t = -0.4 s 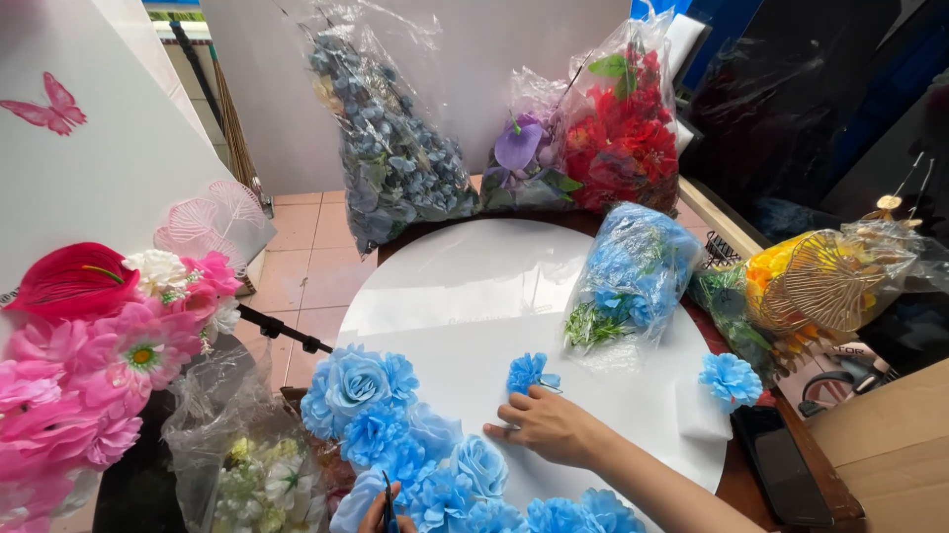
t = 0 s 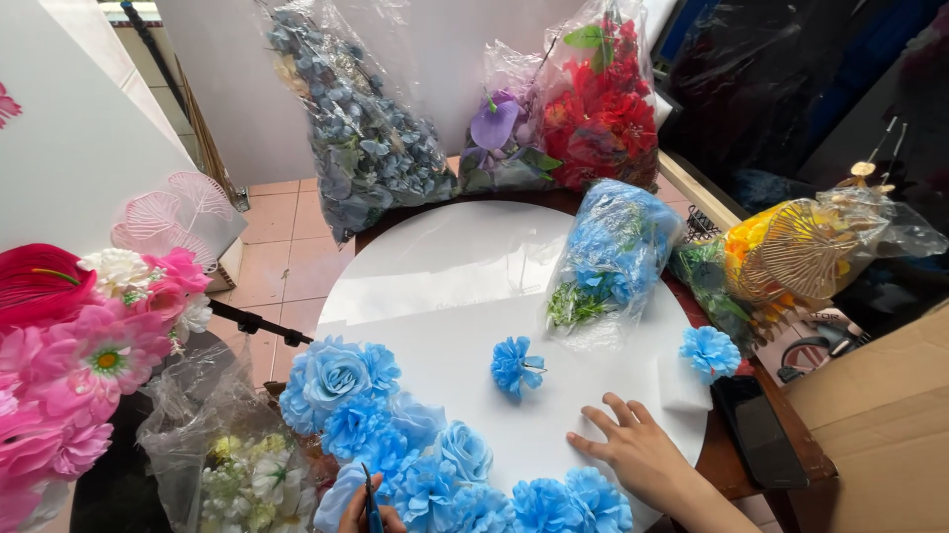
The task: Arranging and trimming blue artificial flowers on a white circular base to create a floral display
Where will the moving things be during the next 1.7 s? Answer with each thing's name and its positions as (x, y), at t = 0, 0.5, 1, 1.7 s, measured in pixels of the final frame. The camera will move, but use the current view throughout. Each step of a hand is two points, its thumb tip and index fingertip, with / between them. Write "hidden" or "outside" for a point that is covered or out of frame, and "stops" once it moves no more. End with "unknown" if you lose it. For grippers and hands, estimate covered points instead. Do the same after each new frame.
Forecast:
right hand: (619, 448)/(567, 439) (627, 508)/(607, 488) outside (694, 477)/(707, 472)

